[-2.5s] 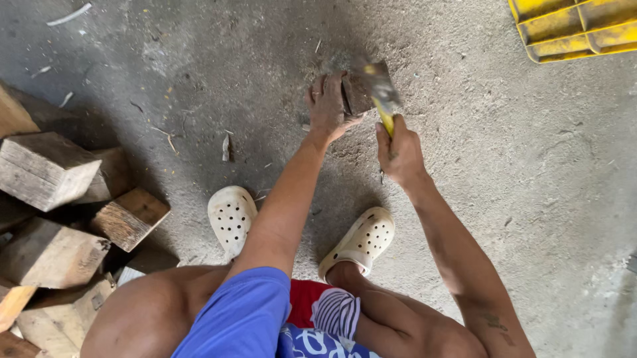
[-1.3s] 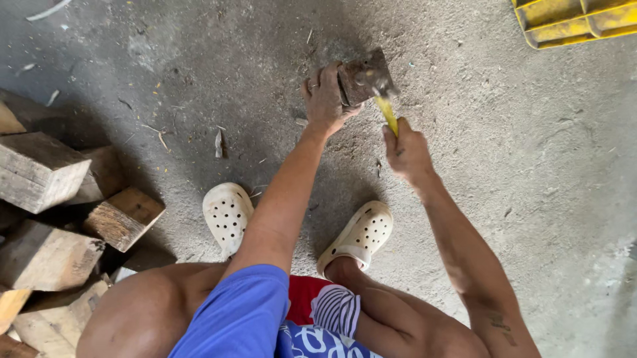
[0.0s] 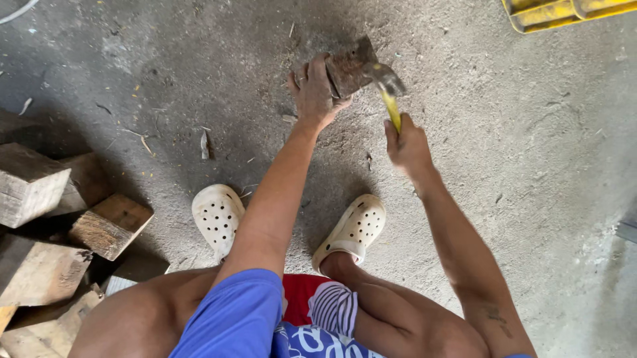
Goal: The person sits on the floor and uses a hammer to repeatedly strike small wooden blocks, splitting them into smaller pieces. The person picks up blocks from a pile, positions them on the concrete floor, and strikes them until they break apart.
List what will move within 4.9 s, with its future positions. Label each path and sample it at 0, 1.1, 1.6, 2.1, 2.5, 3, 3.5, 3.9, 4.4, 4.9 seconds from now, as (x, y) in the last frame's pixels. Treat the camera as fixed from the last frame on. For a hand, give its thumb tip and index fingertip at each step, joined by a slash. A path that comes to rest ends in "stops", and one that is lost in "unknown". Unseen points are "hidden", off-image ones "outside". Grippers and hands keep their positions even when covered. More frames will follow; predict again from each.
claw hammer with yellow and black handle: (390, 103) (389, 98) (384, 95) (378, 92) (421, 117) (395, 89) (386, 99) (387, 117) (417, 109) (407, 103)
left hand: (353, 106)/(326, 54) (350, 106)/(324, 56) (349, 105)/(324, 58) (348, 110)/(316, 62) (349, 109)/(318, 44) (327, 106)/(342, 41) (329, 108)/(339, 43) (329, 107)/(337, 42) (344, 112)/(329, 50) (368, 110)/(316, 70)
right hand: (386, 124)/(392, 131) (383, 119)/(387, 128) (377, 110)/(381, 117) (375, 118)/(381, 130) (417, 131)/(404, 137) (396, 112)/(390, 120) (386, 120)/(386, 128) (384, 128)/(383, 136) (408, 124)/(405, 137) (406, 122)/(395, 130)

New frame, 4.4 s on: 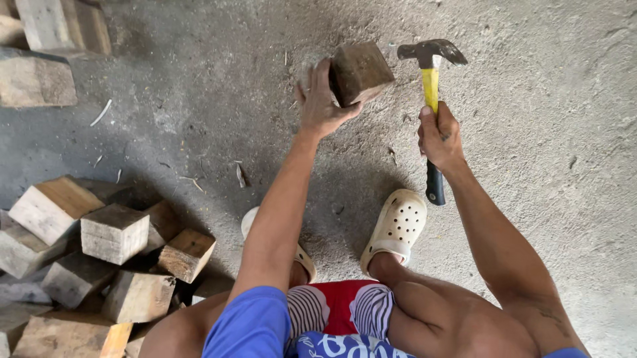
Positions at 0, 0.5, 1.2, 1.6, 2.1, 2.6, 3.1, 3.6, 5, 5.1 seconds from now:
claw hammer with yellow and black handle: (431, 89) (414, 87) (382, 83) (388, 93) (401, 96) (427, 104) (431, 114) (445, 105) (394, 124) (391, 124)
dark weathered wooden block: (360, 73) (350, 80) (355, 83) (354, 81) (359, 75) (352, 76) (340, 87) (355, 95) (351, 93) (354, 86)
left hand: (361, 112)/(329, 61) (379, 105)/(323, 82) (370, 109)/(324, 68) (370, 107)/(325, 66) (367, 108)/(323, 64) (358, 110)/(328, 59) (330, 124)/(332, 57) (357, 128)/(332, 77) (352, 123)/(324, 76) (352, 122)/(323, 75)
right hand: (424, 108)/(425, 121) (417, 107)/(410, 118) (393, 101)/(396, 109) (385, 104)/(390, 112) (402, 112)/(407, 123) (421, 123)/(419, 135) (423, 132)/(422, 143) (441, 127)/(434, 136) (390, 131)/(394, 133) (390, 135)/(396, 139)

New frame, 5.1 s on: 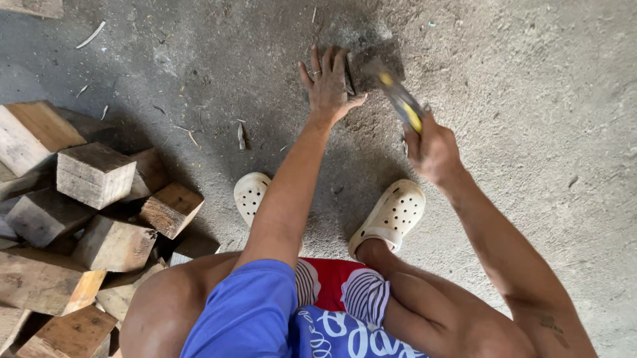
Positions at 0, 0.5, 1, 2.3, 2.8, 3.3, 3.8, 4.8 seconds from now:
claw hammer with yellow and black handle: (410, 113) (416, 114) (400, 109) (434, 76) (430, 117) (425, 116) (415, 105) (433, 123)
dark weathered wooden block: (373, 68) (373, 66) (376, 65) (354, 52) (82, 171) outside outside outside
left hand: (365, 105)/(344, 49) (367, 104)/(344, 47) (369, 103)/(345, 45) (362, 97)/(337, 46) (103, 169)/(93, 159) outside outside outside
right hand: (407, 125)/(412, 130) (407, 120)/(411, 122) (396, 119)/(402, 121) (447, 89)/(446, 96) (408, 131)/(414, 141) (402, 131)/(409, 141) (397, 123)/(404, 132) (426, 145)/(436, 143)

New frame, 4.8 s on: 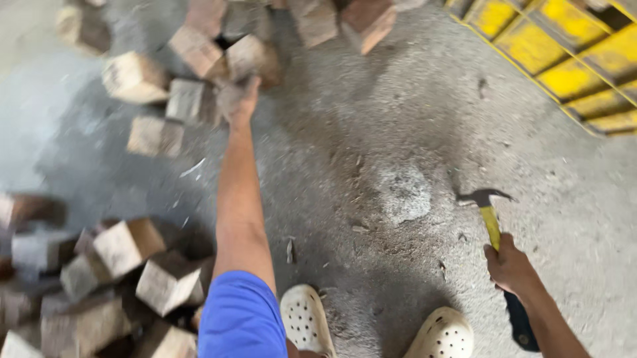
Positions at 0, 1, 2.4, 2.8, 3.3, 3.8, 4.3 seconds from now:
claw hammer with yellow and black handle: (492, 227) (508, 247) (472, 228) (469, 227) (478, 235) (506, 243) (538, 254)
brown wooden block with rough end grain: (253, 60) (412, 204) (435, 206) stops
left hand: (262, 80)/(218, 77) (412, 236)/(436, 174) (423, 234)/(416, 184) stops
right hand: (486, 247)/(496, 246) (499, 271)/(513, 270) (474, 258)/(478, 260) (473, 258)/(475, 258) (477, 265)/(475, 265) (493, 274)/(487, 267) (512, 284)/(506, 276)

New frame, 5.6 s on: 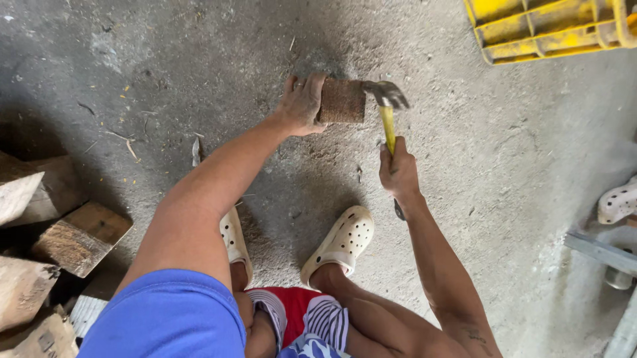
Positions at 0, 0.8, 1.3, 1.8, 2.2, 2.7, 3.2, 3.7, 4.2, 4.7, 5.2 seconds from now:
claw hammer with yellow and black handle: (388, 125) (375, 118) (375, 119) (385, 117) (427, 127) (418, 130) (381, 132) (368, 124) (362, 126) (377, 134) (408, 132)
brown wooden block with rough end grain: (341, 101) (339, 93) (340, 95) (340, 91) (336, 88) (335, 85) (334, 85) (333, 83) (333, 83) (334, 96) (341, 97)
left hand: (325, 132)/(325, 71) (320, 124)/(322, 66) (322, 122)/(325, 65) (324, 120)/(324, 65) (318, 116)/(319, 54) (316, 114)/(320, 52) (316, 114)/(319, 50) (315, 111)/(320, 49) (316, 110)/(321, 52) (303, 102)/(330, 44) (325, 126)/(323, 60)
right hand: (388, 146)/(389, 149) (369, 140)/(375, 142) (369, 138)/(373, 143) (380, 143)/(374, 146) (416, 148)/(416, 136) (405, 156)/(420, 140) (377, 151)/(380, 128) (367, 148)/(369, 124) (359, 148)/(361, 125) (376, 155)/(380, 133) (393, 151)/(413, 132)

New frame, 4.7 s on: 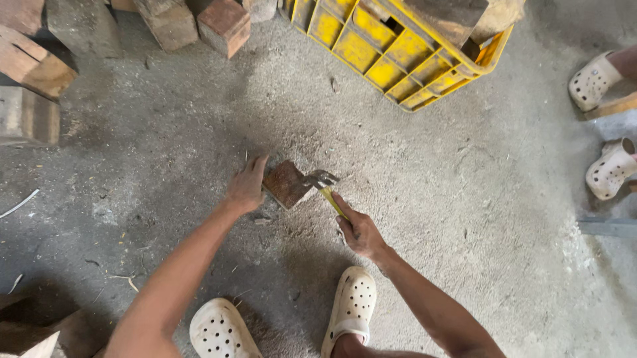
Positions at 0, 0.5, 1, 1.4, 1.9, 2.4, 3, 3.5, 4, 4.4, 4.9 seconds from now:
claw hammer with yellow and black handle: (331, 199) (344, 189) (321, 199) (331, 198) (329, 180) (310, 186) (324, 166) (310, 181) (311, 182) (316, 177) (329, 180)
left hand: (265, 198)/(269, 151) (290, 210)/(269, 163) (285, 212)/(267, 162) (287, 212)/(268, 163) (293, 217)/(271, 166) (292, 214)/(269, 162) (294, 218)/(270, 167) (292, 216)/(269, 164) (283, 211)/(262, 165) (278, 212)/(257, 163) (276, 215)/(260, 166)
right hand: (339, 217)/(333, 197) (342, 208)/(346, 187) (331, 213)/(325, 194) (334, 211)/(329, 188) (334, 200)/(332, 182) (324, 198)/(318, 180) (323, 188)/(317, 167) (321, 194)/(315, 173) (316, 199)/(308, 189) (321, 194)/(317, 173) (328, 197)/(327, 178)

